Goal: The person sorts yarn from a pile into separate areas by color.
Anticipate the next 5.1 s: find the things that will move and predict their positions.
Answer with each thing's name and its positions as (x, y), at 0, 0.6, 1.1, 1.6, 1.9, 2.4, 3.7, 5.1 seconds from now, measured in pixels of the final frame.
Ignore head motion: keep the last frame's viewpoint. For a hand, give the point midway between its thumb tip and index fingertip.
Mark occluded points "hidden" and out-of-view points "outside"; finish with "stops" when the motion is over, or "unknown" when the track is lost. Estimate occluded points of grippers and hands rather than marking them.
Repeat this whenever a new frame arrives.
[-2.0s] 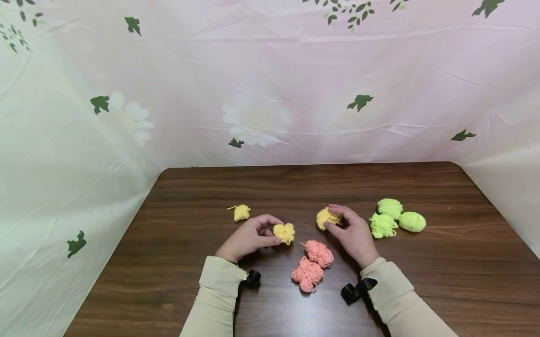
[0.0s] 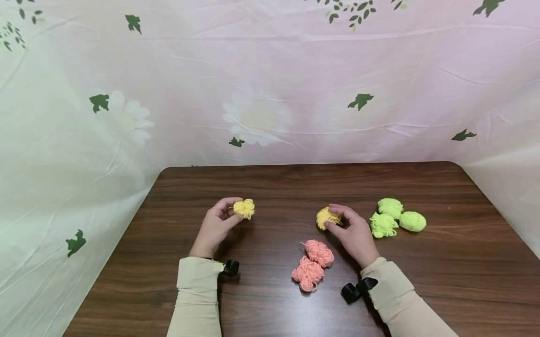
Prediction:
small yellow yarn bundle: (245, 208) (237, 206) (231, 207) (227, 212) stops
left hand: (246, 209) (237, 209) (232, 209) (227, 214) (225, 216) (226, 216) (229, 207) (278, 210)

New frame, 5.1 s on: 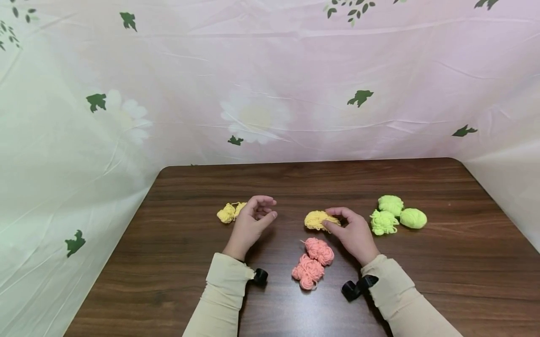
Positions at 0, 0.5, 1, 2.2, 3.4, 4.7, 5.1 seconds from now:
long yellow yarn skein: (320, 220) (319, 220) (319, 220) (318, 222) (311, 225) (306, 227) (303, 221)
left hand: (278, 208) (285, 212) (294, 218) (301, 223) (308, 227) (304, 227) (298, 221)

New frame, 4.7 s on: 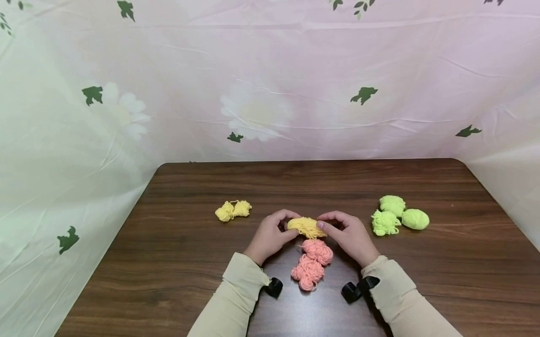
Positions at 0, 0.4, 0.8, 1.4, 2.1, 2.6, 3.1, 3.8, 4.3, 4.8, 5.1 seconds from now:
long yellow yarn skein: (306, 227) (303, 220) (294, 207) (281, 199) (271, 195) (256, 190) (241, 187) (226, 188) (218, 190) (215, 194) (216, 196)
left hand: (304, 226) (299, 220) (289, 209) (276, 202) (266, 198) (251, 193) (235, 191) (220, 192) (212, 194) (209, 197) (210, 200)
right hand: (324, 223) (326, 225) (328, 233) (327, 247) (323, 253) stops

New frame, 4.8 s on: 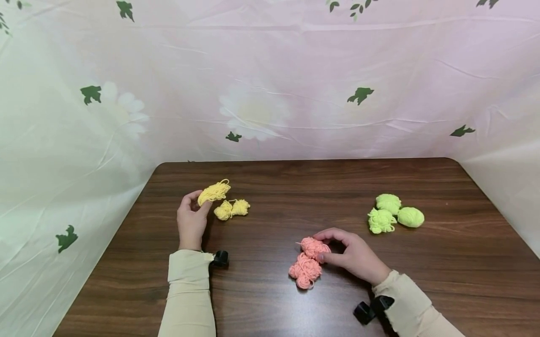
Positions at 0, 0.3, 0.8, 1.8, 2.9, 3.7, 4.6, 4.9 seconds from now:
left hand: (208, 196) (208, 199) (211, 203) (209, 194) (233, 187) (283, 228) (295, 244) (301, 251)

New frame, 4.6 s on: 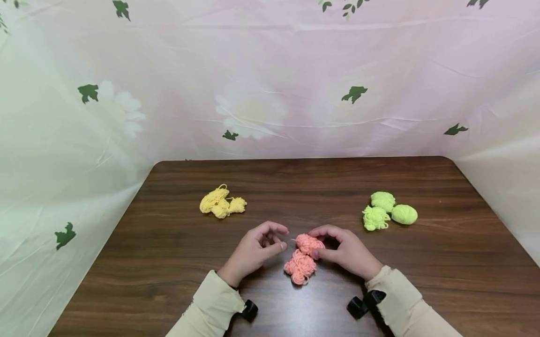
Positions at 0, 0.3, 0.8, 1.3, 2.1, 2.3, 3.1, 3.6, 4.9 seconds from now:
small pink yarn bundle: (310, 245) (310, 245) (310, 245) (310, 245) (310, 246) (309, 246) (308, 246) (307, 247) (307, 235)
left hand: (290, 241) (295, 248) (301, 256) (305, 268) stops

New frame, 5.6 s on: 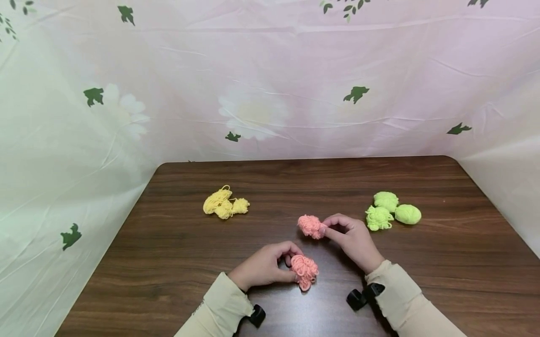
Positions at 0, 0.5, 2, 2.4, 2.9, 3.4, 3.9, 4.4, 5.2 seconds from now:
small pink yarn bundle: (311, 227) (311, 224) (312, 222) (312, 220) (312, 217) (314, 215) (317, 212) stops
right hand: (326, 230) (326, 228) (327, 226) (328, 223) stops

